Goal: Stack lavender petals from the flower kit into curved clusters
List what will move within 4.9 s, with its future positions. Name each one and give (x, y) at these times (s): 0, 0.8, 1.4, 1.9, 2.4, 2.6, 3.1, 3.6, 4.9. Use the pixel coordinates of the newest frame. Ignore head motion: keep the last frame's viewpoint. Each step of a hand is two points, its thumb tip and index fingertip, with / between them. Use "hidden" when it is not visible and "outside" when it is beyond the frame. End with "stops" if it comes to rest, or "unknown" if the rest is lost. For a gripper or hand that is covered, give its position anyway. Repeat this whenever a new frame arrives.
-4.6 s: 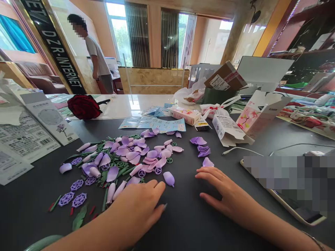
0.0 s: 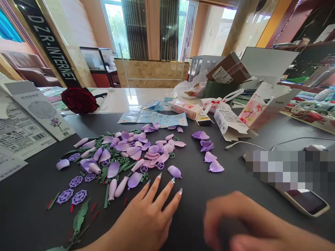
lavender petal cluster: (174, 172) (172, 172) (169, 172) (162, 207) (159, 202) (158, 200) (155, 196) (150, 177) (158, 193)
left hand: (170, 218)/(181, 196) (174, 226)/(183, 216) (179, 237)/(180, 206) (166, 217)/(163, 225) outside outside (155, 203)/(164, 215) (153, 180)/(159, 197) (167, 201)/(162, 222)

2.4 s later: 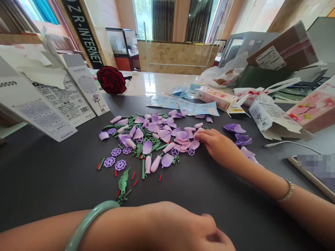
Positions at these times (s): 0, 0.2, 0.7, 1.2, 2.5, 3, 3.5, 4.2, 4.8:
lavender petal cluster: (209, 183) (207, 181) (203, 176) (193, 158) (207, 174) (210, 182) hidden hidden (188, 171)
lavender petal: (167, 160) (167, 160) (167, 160) (167, 160) (167, 160) (167, 160) (167, 160) (173, 154) (193, 167)
left hand: outside outside (204, 182)/(211, 195) (197, 161)/(202, 178) (224, 183)/(208, 202) (227, 183)/(214, 199) (219, 181)/(211, 213) (210, 175)/(208, 206) (185, 150)/(196, 178)
right hand: (204, 140)/(193, 138) (208, 140)/(199, 138) (211, 138)/(214, 139) (212, 159)/(199, 152) (209, 173)/(203, 172) (207, 179)/(206, 184) (195, 162)/(193, 161) (173, 149)/(172, 153) (188, 156)/(186, 165)

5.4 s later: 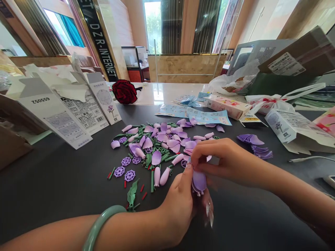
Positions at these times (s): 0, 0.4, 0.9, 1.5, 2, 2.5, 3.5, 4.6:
lavender petal cluster: (199, 182) (201, 184) (206, 194) (192, 179) (195, 175) (198, 184) (202, 188) (204, 190)
lavender petal: (156, 158) (156, 158) (171, 161) (196, 165) hidden hidden hidden hidden
left hand: (189, 162)/(206, 183) (199, 166)/(208, 194) (204, 171)/(212, 205) (182, 160)/(199, 181) (193, 156)/(201, 180) (212, 169)/(210, 190) (221, 183)/(215, 206) (222, 182)/(217, 207)
right hand: (197, 165)/(196, 173) (187, 144)/(185, 148) (155, 158)/(154, 164) (194, 161)/(198, 159) (190, 176)/(189, 164) (197, 183)/(193, 176) (162, 145)/(161, 145) (169, 140)/(165, 143)

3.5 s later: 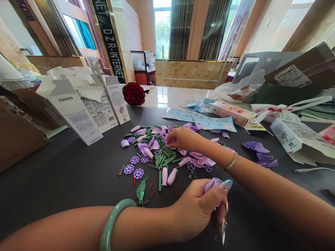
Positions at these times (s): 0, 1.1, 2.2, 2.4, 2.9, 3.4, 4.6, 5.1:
lavender petal cluster: (213, 187) (214, 190) (216, 193) (219, 192) (229, 193) (231, 191) (243, 211) (242, 221)
lavender petal: hidden hidden hidden hidden (247, 190) (254, 197) hidden hidden
pale lavender petal: hidden hidden (182, 144) (193, 145) (259, 190) (271, 201) (258, 222) hidden
left hand: (231, 183)/(224, 206) (232, 182)/(226, 206) (233, 181)/(226, 205) (231, 182)/(228, 206) (241, 185)/(234, 208) (260, 205)/(229, 208) (288, 239)/(241, 231) outside/(250, 238)
right hand: (170, 146)/(169, 147) (177, 143)/(172, 145) (184, 146)/(181, 150) (193, 145)/(190, 148) (251, 193)/(252, 193) (259, 204)/(264, 202) (250, 225)/(253, 221) (243, 236)/(241, 212)

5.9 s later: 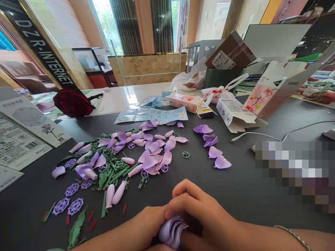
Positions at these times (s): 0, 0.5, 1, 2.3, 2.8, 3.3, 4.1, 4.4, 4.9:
lavender petal cluster: (172, 232) (169, 215) (157, 197) (151, 189) (152, 198) (151, 197) (154, 201) (155, 203) (155, 204)
left hand: outside/(208, 241) (180, 232)/(177, 229) (159, 199)/(166, 208) (158, 193)/(165, 195) (160, 205)/(165, 211) (161, 206)/(165, 205) (165, 211)/(167, 209) (165, 219)/(168, 211) (166, 220)/(167, 212)
right hand: (177, 240)/(165, 223) (176, 188)/(172, 165) (184, 149)/(184, 151) (179, 143)/(179, 144) (177, 129)/(178, 125) (173, 125)/(172, 120) (165, 126)/(164, 124) (168, 125)/(169, 122) (168, 130)/(168, 127)

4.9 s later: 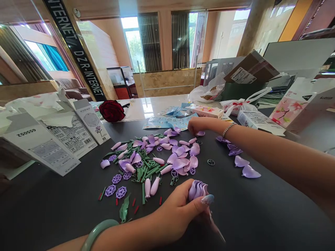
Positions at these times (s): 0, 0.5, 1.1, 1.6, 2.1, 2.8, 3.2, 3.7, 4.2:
lavender petal cluster: (198, 190) (197, 188) (196, 187) (196, 187) (195, 185) (188, 176) (187, 174) (188, 173) (190, 182)
lavender petal: hidden hidden hidden hidden (203, 136) (205, 161) (196, 161) hidden hidden
left hand: (214, 198)/(206, 201) (211, 194)/(205, 201) (209, 191)/(204, 201) (209, 191)/(203, 198) (207, 187)/(202, 195) (201, 177)/(198, 179) (201, 176)/(198, 175) (204, 178)/(200, 169) (218, 218)/(200, 179)
right hand: (191, 136)/(191, 134) (195, 133)/(192, 134) (199, 132)/(191, 134) (199, 135)/(193, 137) (202, 136)/(198, 139) (203, 166)/(198, 159) (198, 181)/(195, 178) (199, 178)/(192, 167) (200, 186)/(181, 180)

